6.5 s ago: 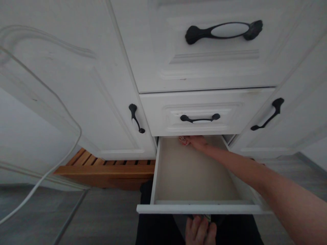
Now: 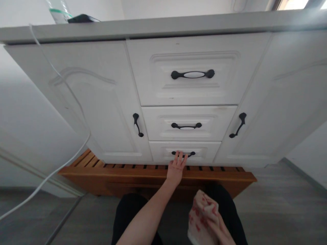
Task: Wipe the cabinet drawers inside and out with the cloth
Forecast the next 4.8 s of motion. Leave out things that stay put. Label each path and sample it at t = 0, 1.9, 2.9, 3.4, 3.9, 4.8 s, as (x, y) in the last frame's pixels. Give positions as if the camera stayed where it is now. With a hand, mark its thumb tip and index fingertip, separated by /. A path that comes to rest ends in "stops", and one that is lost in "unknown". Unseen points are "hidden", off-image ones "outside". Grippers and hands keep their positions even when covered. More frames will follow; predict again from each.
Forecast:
white cloth with red pattern: (201, 219) (200, 167) (164, 166) (159, 161) (206, 162) (191, 211)
left hand: (179, 165)/(187, 155) (169, 226)/(170, 219) unknown
right hand: (210, 208)/(208, 196) (206, 172)/(198, 167) (163, 169)/(157, 167) (165, 164)/(153, 163) (211, 169)/(200, 164) (198, 217)/(193, 209)

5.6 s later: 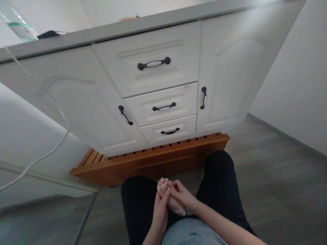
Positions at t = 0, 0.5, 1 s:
white cloth with red pattern: (168, 193) (171, 192) (179, 177)
left hand: (168, 188)/(165, 180) (169, 185)/(168, 178) (181, 185)/(176, 178)
right hand: (168, 189)/(169, 189) (171, 188)/(171, 184) (180, 172)/(184, 172)

